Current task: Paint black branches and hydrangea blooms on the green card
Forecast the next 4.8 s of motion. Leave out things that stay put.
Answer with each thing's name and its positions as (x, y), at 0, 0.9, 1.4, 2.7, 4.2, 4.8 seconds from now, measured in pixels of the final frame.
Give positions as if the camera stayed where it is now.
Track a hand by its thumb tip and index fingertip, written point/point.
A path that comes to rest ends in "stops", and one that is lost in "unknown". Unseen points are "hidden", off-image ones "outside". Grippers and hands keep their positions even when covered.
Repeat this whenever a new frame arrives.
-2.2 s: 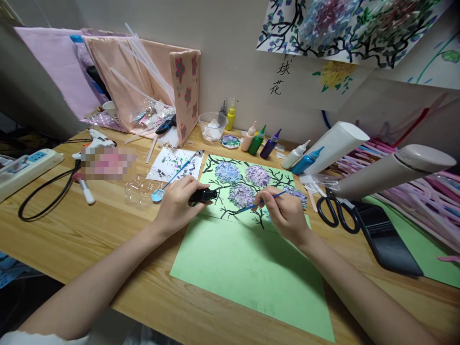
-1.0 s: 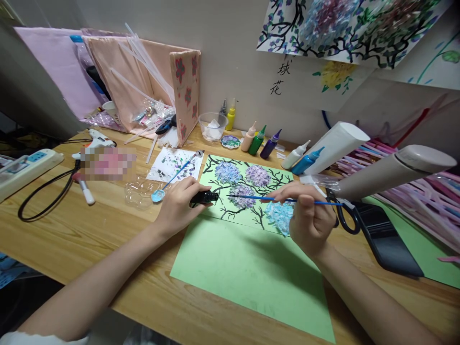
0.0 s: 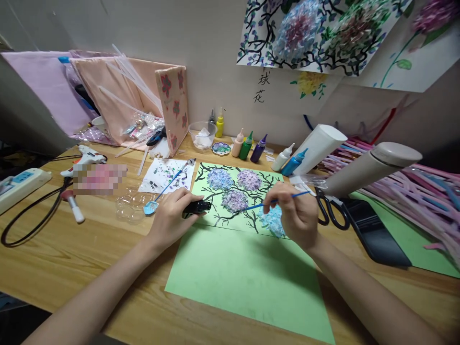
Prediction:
thin blue paintbrush: (273, 202) (253, 210) (262, 206) (256, 210) (338, 155) (343, 136)
small black paint bottle: (196, 207) (197, 207) (196, 206) (196, 206) (184, 195) (200, 210)
left hand: (200, 209)/(203, 199) (201, 210)/(202, 198) (201, 209)/(202, 198) (200, 208)/(202, 197) (189, 198)/(187, 184) (198, 210)/(205, 199)
right hand: (281, 192)/(266, 208) (254, 205)/(248, 216) (260, 201)/(251, 213) (256, 207)/(248, 218) (366, 150)/(329, 157) (347, 138)/(327, 142)

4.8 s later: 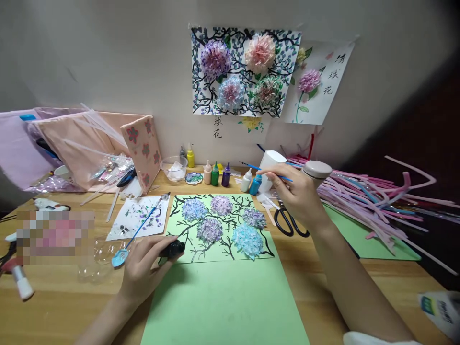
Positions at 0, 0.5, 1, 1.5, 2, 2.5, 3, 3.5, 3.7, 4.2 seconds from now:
thin blue paintbrush: (267, 172) (277, 199) (261, 211) (258, 212) (260, 211) (261, 208) (261, 209) (263, 232) (241, 253) (225, 250)
left hand: (170, 250)/(176, 238) (181, 259)/(186, 241) (179, 257)/(184, 239) (180, 256)/(184, 239) (180, 256)/(184, 238) (180, 256)/(184, 239) (180, 257)/(183, 238) (180, 251)/(182, 239) (180, 250)/(182, 239) (175, 253)/(181, 243)
right hand: (268, 174)/(259, 176) (283, 192)/(274, 202) (261, 208)/(256, 215) (258, 210)/(254, 217) (263, 206)/(257, 214) (265, 198)/(259, 208) (263, 200)/(258, 210) (269, 234)/(256, 235) (251, 261)/(237, 259) (235, 253)/(224, 257)

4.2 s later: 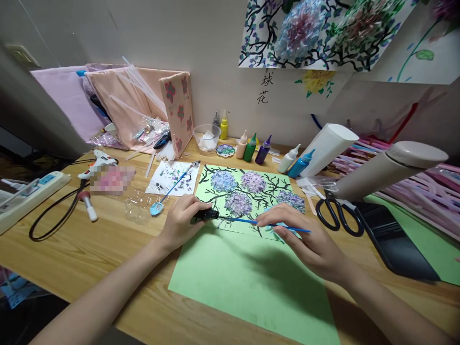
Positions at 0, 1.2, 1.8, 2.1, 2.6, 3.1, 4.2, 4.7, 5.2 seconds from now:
thin blue paintbrush: (262, 223) (290, 163) (286, 166) (286, 166) (291, 164) (286, 166) (296, 162) (289, 167) (293, 166)
right hand: (274, 229)/(260, 229) (298, 159)/(286, 167) (293, 161)/(282, 168) (292, 161)/(281, 168) (298, 158)/(286, 167) (292, 162)/(281, 169) (307, 157)/(292, 164) (294, 163)/(285, 171) (299, 160)/(288, 169)

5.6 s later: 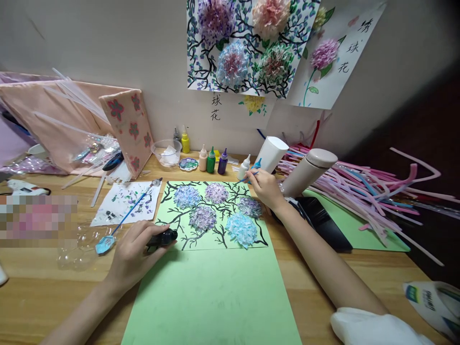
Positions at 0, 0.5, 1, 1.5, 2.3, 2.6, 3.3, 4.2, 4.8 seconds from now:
thin blue paintbrush: (246, 177) (252, 171) (232, 165) (163, 209) (162, 206) (167, 203) (167, 194) (174, 197) (178, 193)
small black paint bottle: (163, 239) (161, 237) (136, 221) (148, 231) (146, 230) (144, 229) (126, 215) (122, 215) (122, 216)
left hand: (167, 240)/(168, 229) (163, 238)/(166, 226) (146, 222)/(144, 207) (158, 234)/(154, 220) (157, 233)/(153, 217) (155, 231)/(151, 216) (138, 216)/(131, 206) stops
right hand: (247, 174)/(243, 180) (260, 165)/(249, 171) (247, 147)/(217, 174) (162, 196)/(158, 218) (160, 195)/(158, 216) (168, 188)/(165, 207) (169, 184)/(167, 196) (172, 189)/(173, 201) (174, 188)/(176, 200)

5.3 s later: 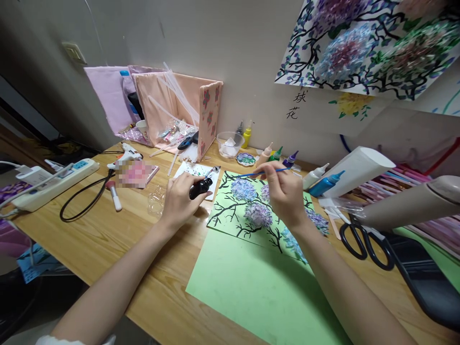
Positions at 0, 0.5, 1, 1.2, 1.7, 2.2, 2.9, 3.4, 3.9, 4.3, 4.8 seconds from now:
thin blue paintbrush: (262, 173) (253, 185) (258, 177) (243, 183) (241, 185) (245, 182) (255, 175) (297, 162) (280, 171) stops
small black paint bottle: (201, 187) (204, 192) (199, 189) (198, 189) (201, 190) (200, 190) (202, 191) (213, 202) stops
left hand: (208, 192)/(205, 180) (209, 196)/(210, 185) (207, 192)/(204, 182) (207, 192)/(203, 182) (209, 193)/(206, 183) (209, 193)/(205, 183) (209, 194)/(206, 184) (222, 206)/(221, 195) stops
right hand: (266, 166)/(252, 176) (261, 180)/(246, 187) (266, 170)/(251, 178) (247, 175)/(237, 184) (243, 178)/(235, 186) (246, 176)/(238, 184) (258, 167)/(250, 179) (301, 154)/(294, 162) (282, 163)/(278, 172) stops

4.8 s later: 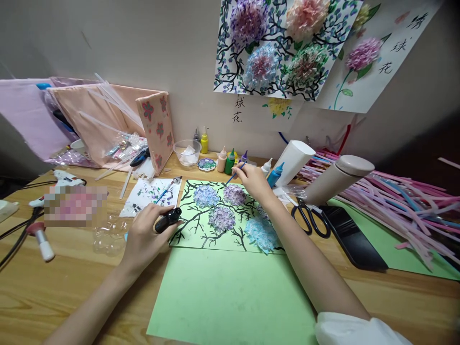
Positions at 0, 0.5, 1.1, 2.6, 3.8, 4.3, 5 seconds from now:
thin blue paintbrush: (234, 174) (227, 175) (199, 206) (233, 176) stops
right hand: (234, 168)/(233, 176) (231, 164)/(223, 173) (195, 204)/(193, 212) (234, 168)/(232, 176) stops

